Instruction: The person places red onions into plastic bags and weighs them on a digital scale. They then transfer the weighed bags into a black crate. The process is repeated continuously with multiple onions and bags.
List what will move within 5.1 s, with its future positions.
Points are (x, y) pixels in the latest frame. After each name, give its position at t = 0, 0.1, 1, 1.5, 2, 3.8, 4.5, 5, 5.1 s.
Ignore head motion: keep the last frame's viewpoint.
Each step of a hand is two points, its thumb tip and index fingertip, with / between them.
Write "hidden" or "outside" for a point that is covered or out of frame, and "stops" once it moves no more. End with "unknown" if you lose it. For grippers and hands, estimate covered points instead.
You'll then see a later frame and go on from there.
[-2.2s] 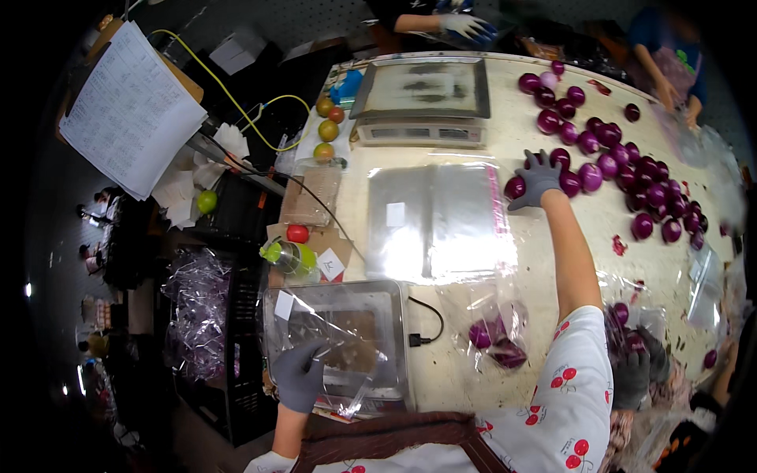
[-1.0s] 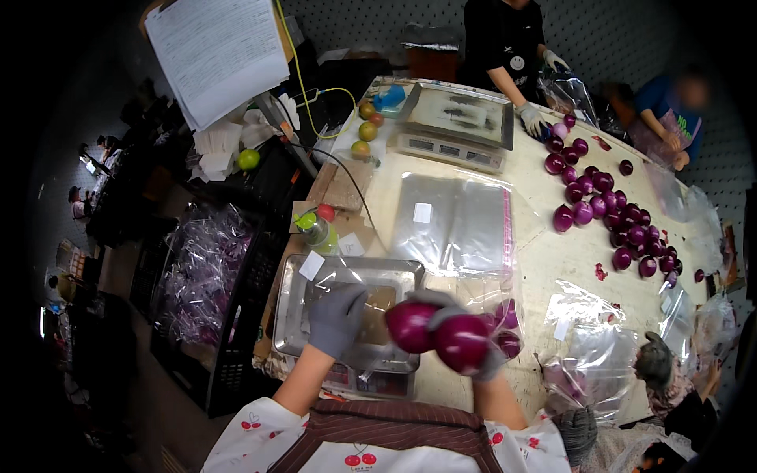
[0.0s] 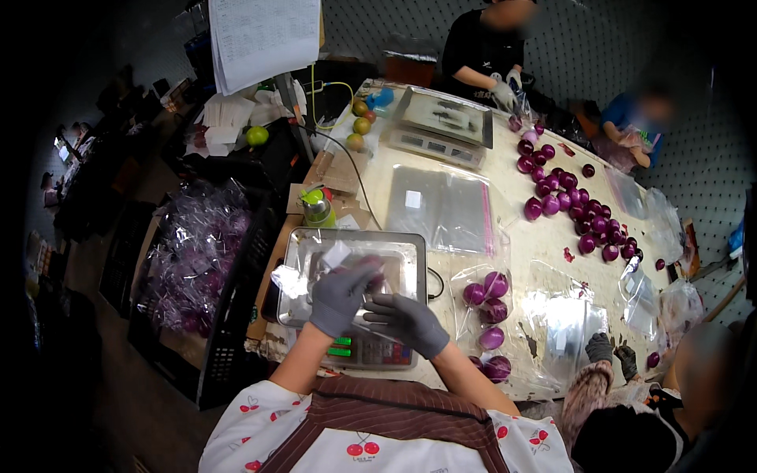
clear plastic bag: (349, 274) (354, 271) (369, 273) (372, 270) (369, 275) (348, 283) (351, 275) (330, 238) (323, 242)
red onion: (369, 267) (368, 255) (364, 257) (364, 257) (364, 257) (364, 257) (370, 288) (336, 249) (331, 251)
red onion: (376, 296) (372, 295) (340, 282) (340, 282) (340, 282) (340, 282) (340, 289) (316, 254) (309, 255)
light purple onion: (550, 205) (550, 205) (550, 205) (550, 205) (550, 206) (380, 293) (374, 252) (343, 239) (336, 239)
dark red onion: (532, 209) (532, 209) (532, 209) (534, 214) (544, 234) stops
left hand: (368, 277)/(372, 267) (364, 273)/(368, 264) (382, 294)/(383, 287) (384, 295)/(384, 287) (394, 313)/(394, 305) (356, 347)/(364, 330) (290, 230)/(289, 231) (264, 202)/(267, 204) (268, 195)/(274, 197)
right hand: (398, 295)/(377, 296) (415, 295)/(396, 294) (528, 215)/(548, 209) (522, 215)/(530, 214) (542, 208)/(554, 196) (406, 309)/(418, 298) (418, 212)/(429, 233) (425, 185)/(439, 214) (419, 196)/(432, 216)

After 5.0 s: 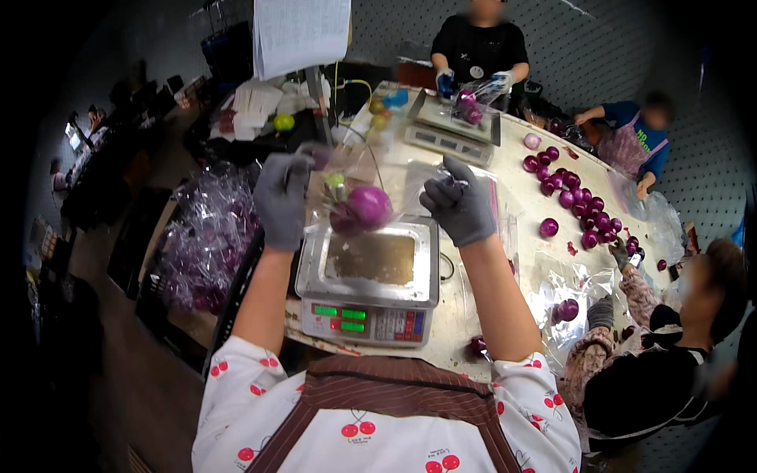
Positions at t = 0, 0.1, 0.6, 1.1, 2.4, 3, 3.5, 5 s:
clear plastic bag: (361, 199) (352, 205) (353, 251) (230, 262) hidden hidden hidden hidden
light purple onion: (369, 207) (361, 209) (367, 251) (239, 257) hidden hidden hidden hidden
clear bag of red onions: (500, 275) (500, 275) (500, 275) (500, 275) (500, 275) (499, 266) (380, 253) (179, 314)
left hand: (305, 162)/(305, 167) (306, 159)/(310, 163) (377, 278)/(347, 247) (192, 249)/(190, 243) (156, 271)/(155, 278) (295, 255)/(295, 249) (297, 257)/(295, 251) (161, 286)/(155, 277)
right hand: (444, 159)/(456, 183) (438, 170)/(448, 188) (396, 208)/(404, 228) (381, 255)/(380, 265) (426, 286)/(428, 286) (509, 226)/(503, 231) (446, 245)/(439, 235) (370, 296)/(371, 298)

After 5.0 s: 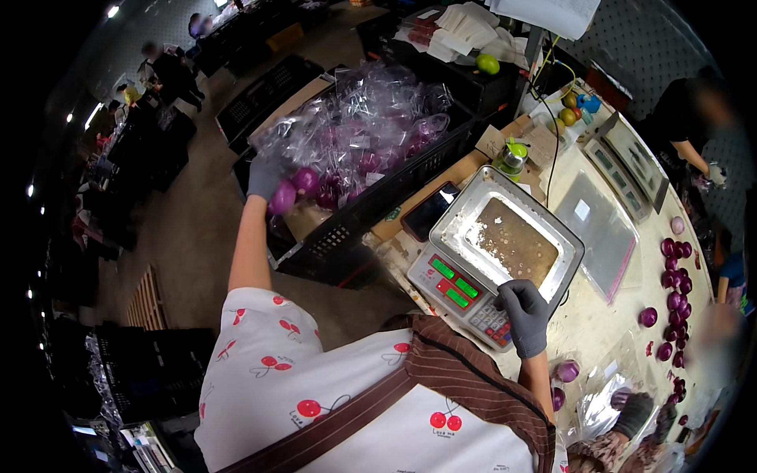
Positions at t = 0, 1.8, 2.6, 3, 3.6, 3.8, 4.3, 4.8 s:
clear bag of red onions: (562, 382) (553, 310) (514, 236) (518, 237) (514, 235) (514, 234) (484, 230) (292, 178)
left hand: (288, 153)/(285, 142) (515, 313)/(541, 269) (444, 187)/(442, 160) (520, 279)/(525, 212) (401, 146)/(399, 134) (493, 232)/(494, 188) (497, 192)/(501, 187) (277, 143)/(281, 141)
right hand: (506, 291)/(503, 291) (607, 329)/(591, 333) (587, 327)/(603, 316) (578, 258)/(572, 263) (599, 315)/(612, 306) (562, 285)/(565, 280) (538, 274)/(528, 284) (530, 270)/(520, 288)

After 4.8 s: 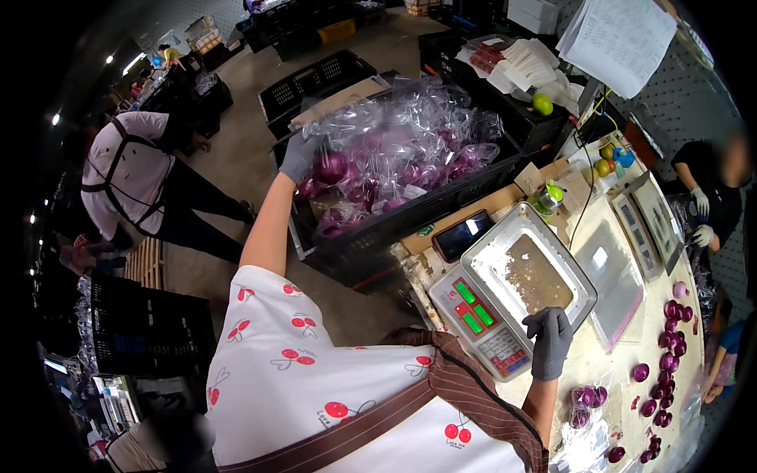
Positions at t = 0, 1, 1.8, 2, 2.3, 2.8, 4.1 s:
clear bag of red onions: (587, 403) (587, 403) (587, 403) (587, 403) (587, 403) (575, 400) (545, 296)
left hand: (319, 134)/(323, 133) (321, 220)/(324, 203) (314, 173)/(312, 168) (297, 160)/(291, 149) (310, 148)/(300, 141) (305, 153)/(300, 139) (325, 154)/(318, 137)
right hand: (552, 307)/(539, 322) (538, 317)/(529, 327) (515, 326)/(507, 333) (517, 326)/(507, 331) (588, 392)/(596, 397) (581, 436)/(573, 432) (585, 379)/(585, 364)

